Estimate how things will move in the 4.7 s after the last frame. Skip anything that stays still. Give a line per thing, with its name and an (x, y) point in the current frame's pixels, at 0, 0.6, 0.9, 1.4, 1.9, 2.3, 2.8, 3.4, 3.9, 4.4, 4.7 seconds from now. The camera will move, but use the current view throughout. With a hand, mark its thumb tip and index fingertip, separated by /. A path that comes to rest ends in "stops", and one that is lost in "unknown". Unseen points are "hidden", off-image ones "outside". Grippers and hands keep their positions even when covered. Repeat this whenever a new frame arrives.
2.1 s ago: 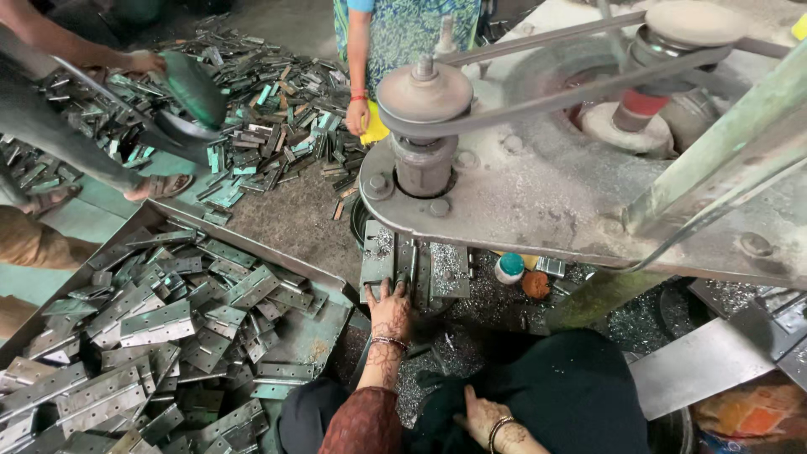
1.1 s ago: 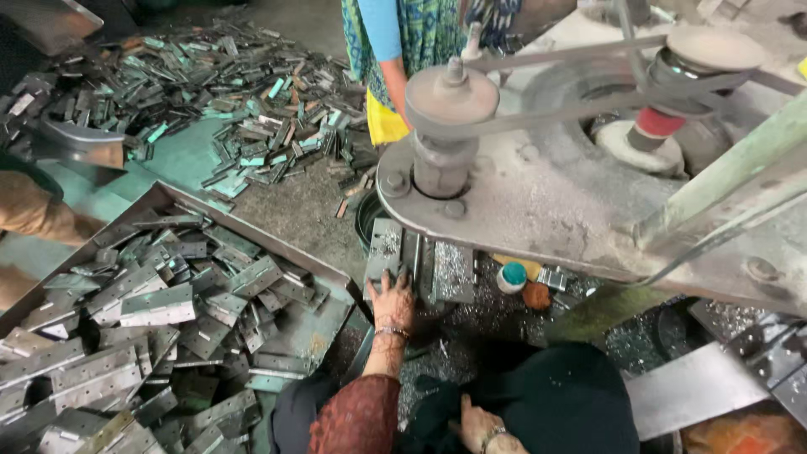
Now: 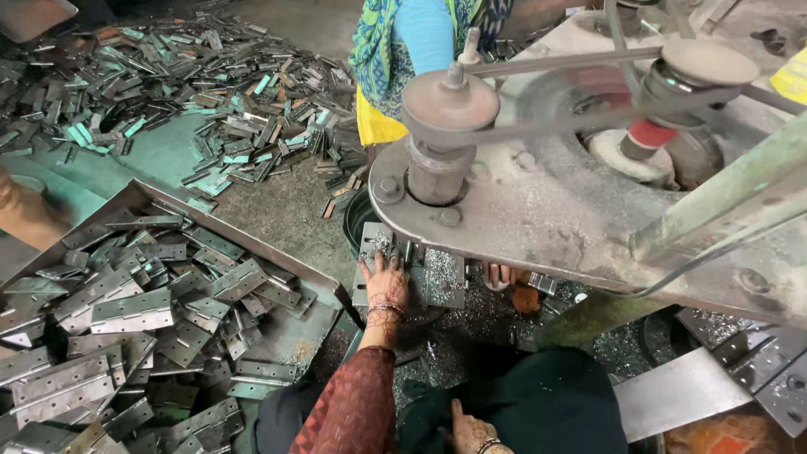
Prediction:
steel hinge: (409, 255) (412, 251) (411, 249) (411, 269) (417, 283) (411, 308) (423, 288) hidden hidden hidden hidden
steel hinge: hidden hidden hidden hidden hidden hidden hidden (414, 278) (414, 273) (412, 263) (413, 249)
left hand: (402, 276)/(400, 265) (408, 268)/(405, 253) (407, 268)/(405, 256) (402, 314)/(402, 298) (404, 317)/(405, 295) (385, 308)/(377, 300) (377, 292)/(371, 271) (405, 313)/(407, 290) (405, 306)/(408, 287) (405, 298)/(407, 284) (409, 280)/(409, 274)
right hand: (441, 428)/(458, 393) (441, 426)/(458, 389) (433, 423)/(454, 389) (443, 406)/(459, 385) (449, 408)/(466, 377) (442, 350)/(446, 332) (449, 310)/(454, 303) (441, 388)/(456, 361) (447, 415)/(462, 384) (442, 426)/(460, 389) (445, 413)/(459, 380)

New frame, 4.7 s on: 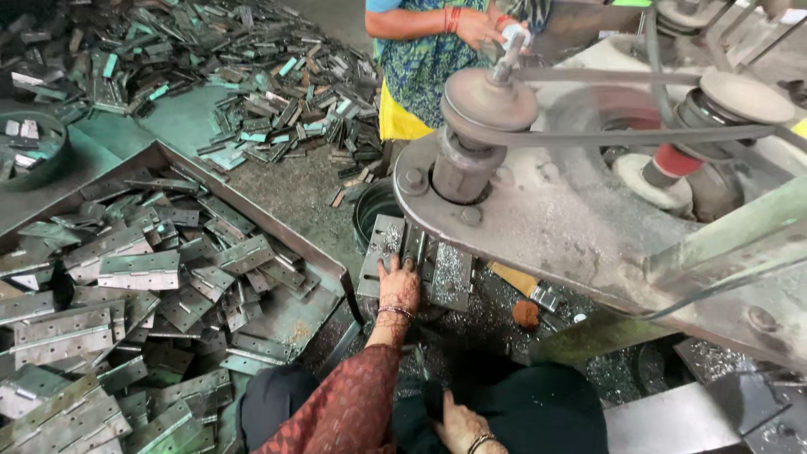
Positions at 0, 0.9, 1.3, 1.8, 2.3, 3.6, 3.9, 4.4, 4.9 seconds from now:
steel hinge: hidden hidden (245, 361) (255, 352) (219, 355) (415, 286) (414, 275) (417, 275) (417, 269)
left hand: (412, 284)/(412, 278) (411, 272)/(410, 269) (318, 312)/(315, 292) (263, 360)/(233, 346) (240, 350)/(195, 353) (395, 324)/(405, 296) (397, 312)/(403, 288) (398, 307)/(406, 285) (403, 301)/(408, 282)
right hand: (430, 421)/(448, 391) (418, 428)/(444, 386) (443, 403)/(457, 379) (438, 404)/(451, 376) unknown

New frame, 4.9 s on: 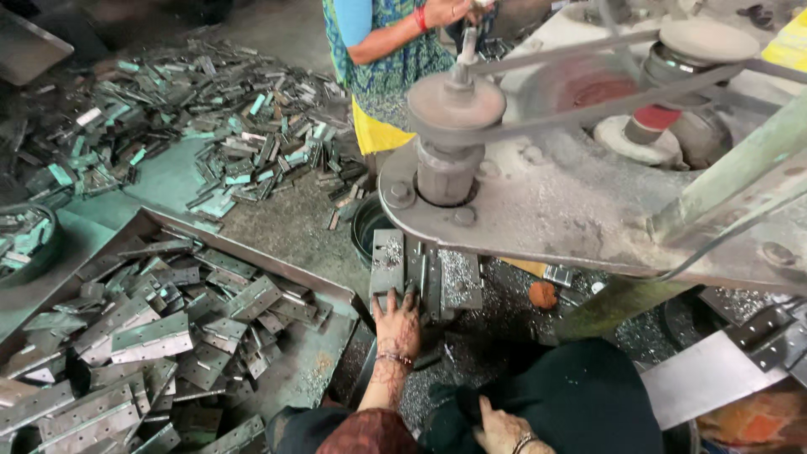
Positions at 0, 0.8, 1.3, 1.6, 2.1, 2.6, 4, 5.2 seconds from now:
steel hinge: (422, 281) (422, 276) (422, 263) (422, 268) (418, 260) (417, 260) (425, 292) (439, 304)
left hand: (417, 315)/(417, 294) (418, 307)/(417, 298) (425, 290)/(422, 282) (427, 297)/(422, 280) (422, 281)/(418, 264) (418, 284)/(412, 267) (419, 330)/(420, 307) (397, 297)/(389, 276)
right hand: (470, 427)/(481, 394) (471, 432)/(482, 396) (466, 436)/(481, 397) (465, 426)/(480, 393) (468, 436)/(484, 398) (468, 434)/(482, 396) (465, 418)/(480, 385) (464, 328)/(464, 309)

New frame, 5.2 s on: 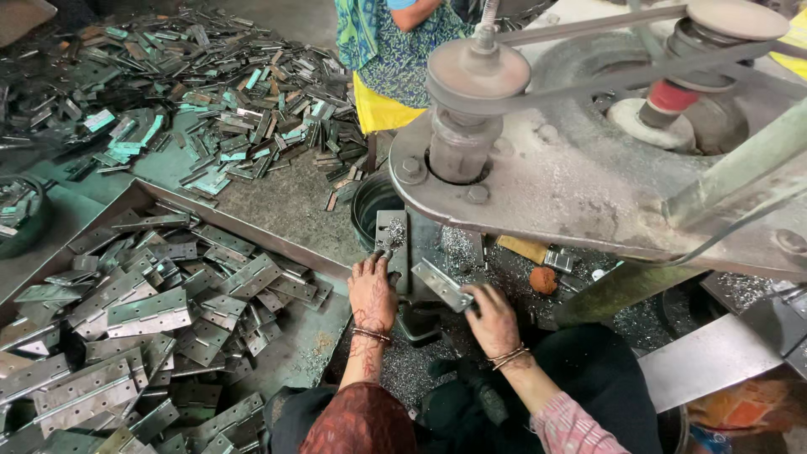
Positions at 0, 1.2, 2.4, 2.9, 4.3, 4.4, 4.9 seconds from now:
bent metal lever with black grip: (451, 349) (448, 345) (442, 347) (448, 346) (450, 330) (452, 336) (445, 338)
steel hinge: (395, 266) (423, 264) (423, 251) (421, 241) hidden hidden hidden
steel hinge: hidden hidden hidden hidden hidden (279, 349) (307, 307)
left hand: (399, 279)/(391, 258) (425, 303)/(420, 279) (424, 279)/(418, 267) (422, 271)/(417, 254) (268, 376)/(272, 365) (271, 373)/(277, 359) (309, 330)/(312, 301)
right hand: (465, 310)/(465, 292) (452, 399)/(465, 363) (452, 412)/(462, 371) (464, 399)/(468, 354) (467, 374)/(472, 333) (465, 377)/(470, 333) (461, 387)/(464, 343)

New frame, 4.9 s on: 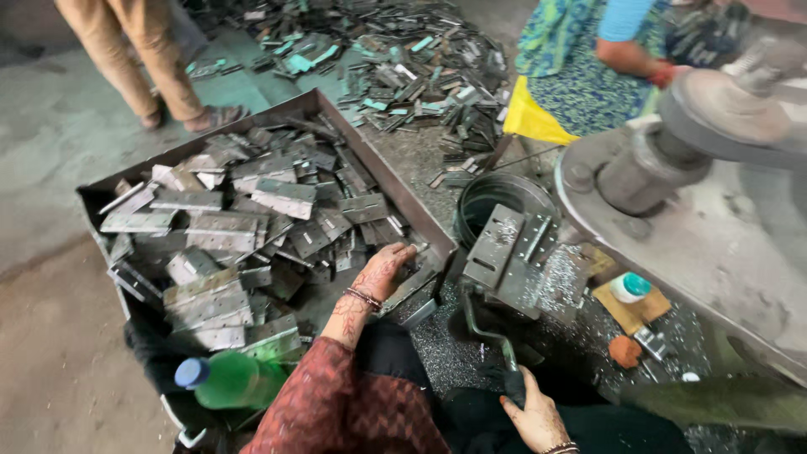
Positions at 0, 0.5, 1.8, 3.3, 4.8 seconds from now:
steel hinge: (411, 255) (535, 300) (519, 272) (525, 269) (529, 269)
left hand: (402, 275)/(419, 252) (502, 327)/(533, 318) (496, 309)/(511, 299) (503, 292)/(508, 284) (506, 290)/(509, 286)

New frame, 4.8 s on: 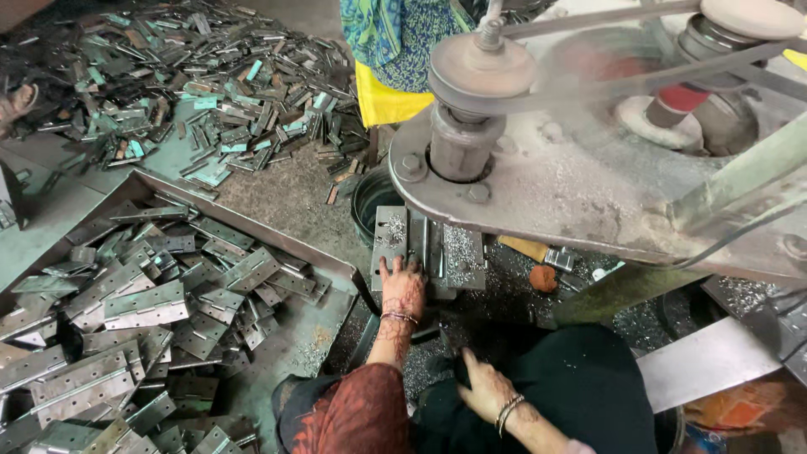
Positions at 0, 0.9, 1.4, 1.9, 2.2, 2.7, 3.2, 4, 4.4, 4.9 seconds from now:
left hand: (418, 280)/(420, 274) (418, 272)/(418, 269) (423, 286)/(419, 277) (424, 279)/(420, 275) (422, 274)/(422, 269) (415, 257)/(414, 252) (417, 254)/(414, 252) (411, 282)/(411, 270) (412, 267)/(415, 248) (426, 289)/(418, 276)

